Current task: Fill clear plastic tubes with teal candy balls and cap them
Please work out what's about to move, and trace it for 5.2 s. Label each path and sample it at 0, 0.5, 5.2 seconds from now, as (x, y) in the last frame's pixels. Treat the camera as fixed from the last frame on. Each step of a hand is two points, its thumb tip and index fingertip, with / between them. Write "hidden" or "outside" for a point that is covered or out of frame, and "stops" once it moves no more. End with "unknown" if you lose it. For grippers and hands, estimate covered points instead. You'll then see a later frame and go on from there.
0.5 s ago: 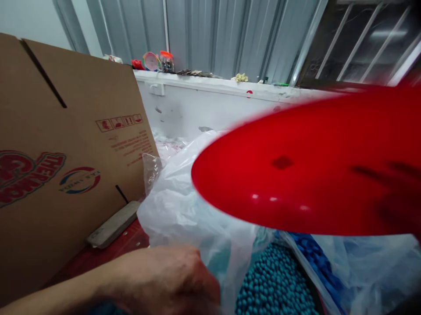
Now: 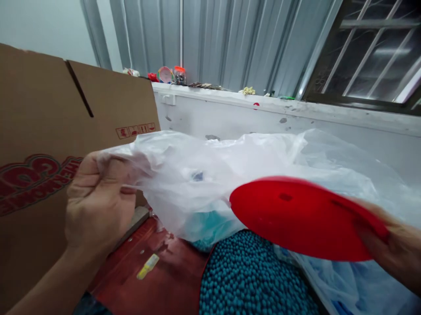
red round plastic tray: hidden (264, 200) outside
large translucent plastic bag of teal candy: (206, 205) (196, 182) hidden

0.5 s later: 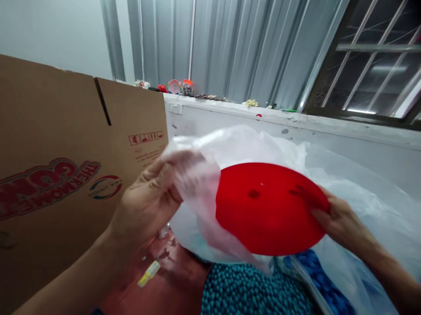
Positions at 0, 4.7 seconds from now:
red round plastic tray: (266, 208) outside
right hand: (305, 199)/(295, 183) outside

